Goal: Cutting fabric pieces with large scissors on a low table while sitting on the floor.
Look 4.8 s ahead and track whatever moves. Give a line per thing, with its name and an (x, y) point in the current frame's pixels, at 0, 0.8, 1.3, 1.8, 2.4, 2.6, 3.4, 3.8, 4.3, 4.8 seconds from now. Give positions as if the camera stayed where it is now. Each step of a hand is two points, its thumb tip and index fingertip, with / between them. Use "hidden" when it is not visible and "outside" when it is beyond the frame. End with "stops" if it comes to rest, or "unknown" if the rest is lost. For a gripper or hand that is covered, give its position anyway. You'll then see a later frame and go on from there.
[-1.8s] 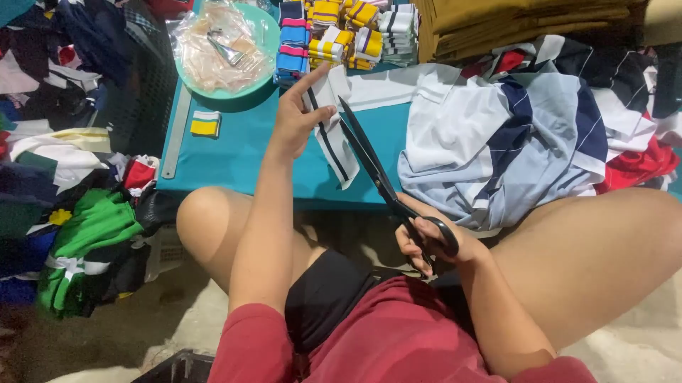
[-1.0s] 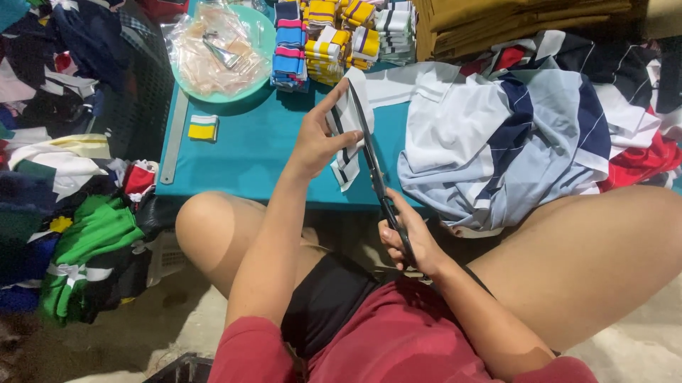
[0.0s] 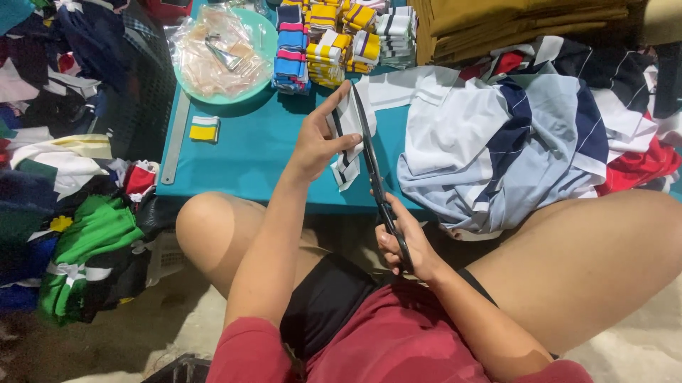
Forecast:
large black scissors: (378, 189) (376, 191) (375, 190) (376, 190) (376, 190) (376, 190) (444, 142) (445, 139) (454, 139) (454, 139)
white fabric strip with black stripe: (351, 121) (350, 122) (348, 121) (351, 121) (352, 122) (352, 122) (377, 127) (390, 155) (394, 155) (398, 161)
left hand: (365, 141)/(350, 86) (365, 143)/(348, 87) (363, 140)/(344, 83) (365, 144)/(346, 84) (367, 146)/(348, 86) (369, 144)/(348, 85) (377, 146)/(387, 119) (395, 158)/(408, 147) (400, 166)/(414, 144) (399, 170)/(411, 142)
right hand: (378, 235)/(373, 194) (365, 235)/(367, 196) (367, 235)/(370, 196) (366, 234)/(368, 197) (366, 233)/(368, 196) (365, 234)/(369, 198) (407, 186)/(434, 148) (409, 183)/(440, 148) (412, 175)/(454, 143) (414, 174)/(453, 146)

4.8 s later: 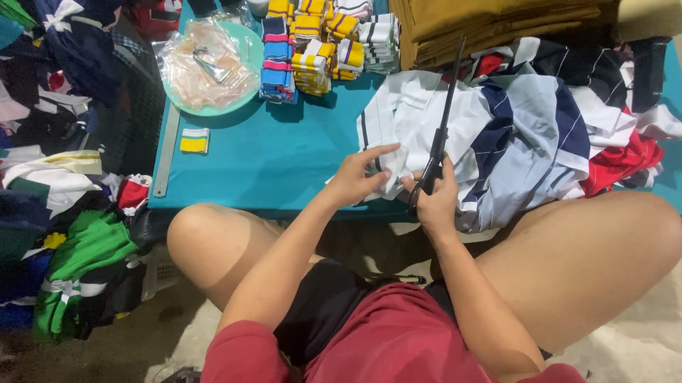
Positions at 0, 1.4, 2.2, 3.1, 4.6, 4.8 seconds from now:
large black scissors: (439, 141) (399, 168) (397, 228) (389, 215) (387, 208) (388, 208)
white fabric strip with black stripe: (386, 165) (358, 142) (347, 132) (354, 124) (359, 125) (360, 125)
left hand: (387, 174)/(397, 145) (353, 133)/(368, 121) (353, 121)/(353, 95) (364, 129)/(363, 100) (366, 141)/(361, 93) (369, 146)/(363, 95)
right hand: (402, 177)/(439, 148) (392, 206)/(391, 179) (416, 273)/(391, 227) (402, 250)/(379, 210) (391, 253)/(380, 212) (393, 253)/(381, 212)

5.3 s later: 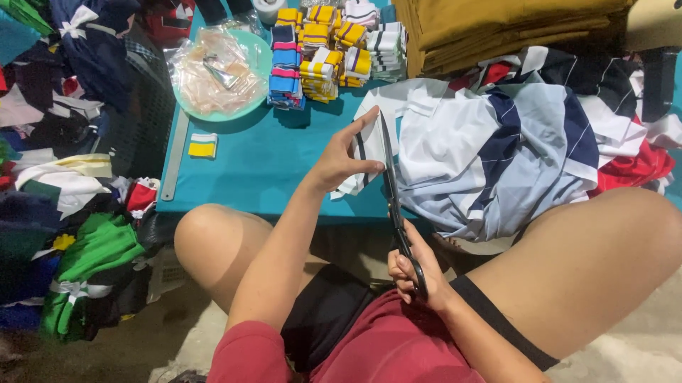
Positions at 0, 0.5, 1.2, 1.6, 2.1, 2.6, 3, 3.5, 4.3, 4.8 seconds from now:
right hand: (397, 257)/(389, 215) (394, 260)/(387, 218) (387, 265)/(386, 217) (390, 267)/(388, 219) (388, 266)/(387, 220) (384, 264)/(386, 220) (381, 265)/(384, 220) (385, 263)/(387, 220) (379, 262)/(388, 219) (384, 264)/(387, 220)

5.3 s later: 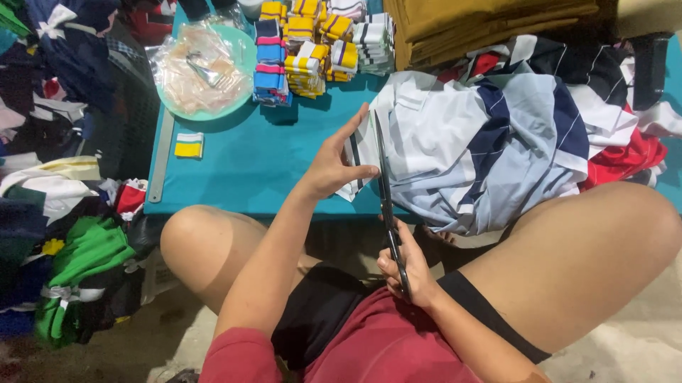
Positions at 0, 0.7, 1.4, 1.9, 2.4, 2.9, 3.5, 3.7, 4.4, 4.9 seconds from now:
left hand: (382, 174)/(368, 107) (376, 153)/(368, 111) (371, 151)/(372, 106) (384, 169)/(374, 109) (380, 158)/(374, 110) (377, 157)/(369, 111) (386, 168)/(372, 114) (385, 168)/(372, 115) (372, 152)/(369, 111) (379, 158)/(368, 107)

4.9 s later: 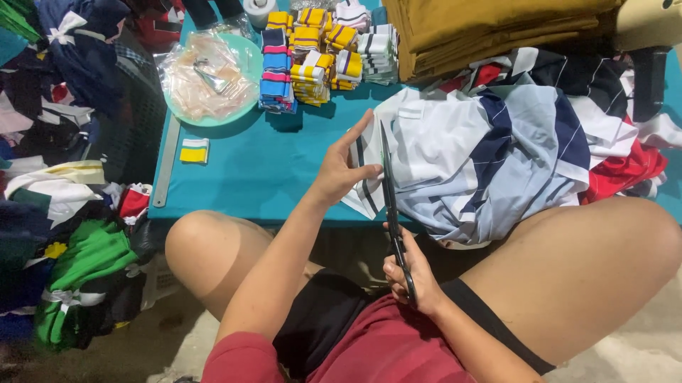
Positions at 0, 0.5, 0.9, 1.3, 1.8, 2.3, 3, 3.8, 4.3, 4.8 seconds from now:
large black scissors: (392, 217) (394, 214) (394, 215) (394, 214) (394, 214) (426, 232) (418, 118) (366, 111) (357, 84) (402, 162)
white fabric strip with black stripe: (371, 151) (375, 155) (376, 155) (376, 154) (376, 156) (347, 162) (373, 162) (344, 151) (320, 139) (325, 143)
left hand: (384, 165)/(373, 115) (390, 177)/(375, 117) (391, 178)/(375, 116) (391, 178)/(375, 116) (392, 178)/(377, 116) (323, 156)/(349, 161) (358, 163)/(375, 131) (323, 128)/(331, 109) (293, 118)/(302, 88) (319, 122)/(322, 97)
right hand: (383, 264)/(384, 224) (383, 262)/(387, 222) (383, 261)/(388, 223) (380, 261)/(386, 224) (377, 262)/(389, 223) (421, 276)/(428, 226) (386, 163)/(414, 127) (347, 150)/(361, 112) (342, 123)/(351, 84) (417, 166)/(398, 160)

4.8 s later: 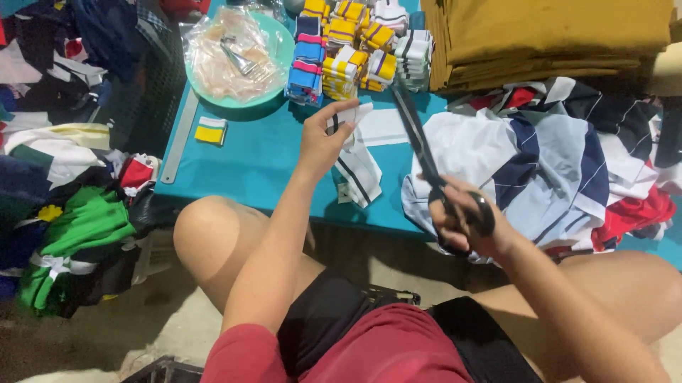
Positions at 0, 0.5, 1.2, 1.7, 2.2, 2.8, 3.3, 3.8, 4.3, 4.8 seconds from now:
large black scissors: (433, 176) (414, 213) (402, 214) (404, 210) stops
white fabric strip with black stripe: (353, 144) (356, 137) (347, 131) (366, 136) (375, 140) (376, 141) (372, 142) (373, 139) (376, 141) (370, 146)
left hand: (350, 121)/(358, 97) (350, 123)/(347, 87) (348, 120)/(331, 79) (376, 146)/(361, 94) (389, 158)/(370, 102) (392, 160)/(372, 103) (386, 146)/(374, 103) (391, 156)/(374, 96) (393, 164)/(375, 98) (384, 145)/(378, 101)
right hand: (449, 183)/(427, 173) (440, 242)/(409, 217) (431, 242)/(399, 219) (417, 243)/(395, 216) (402, 245)/(392, 214) (397, 246)/(392, 215) (395, 248)/(390, 217) (398, 249)/(390, 219) (396, 250)/(390, 219) (390, 255)/(388, 222)

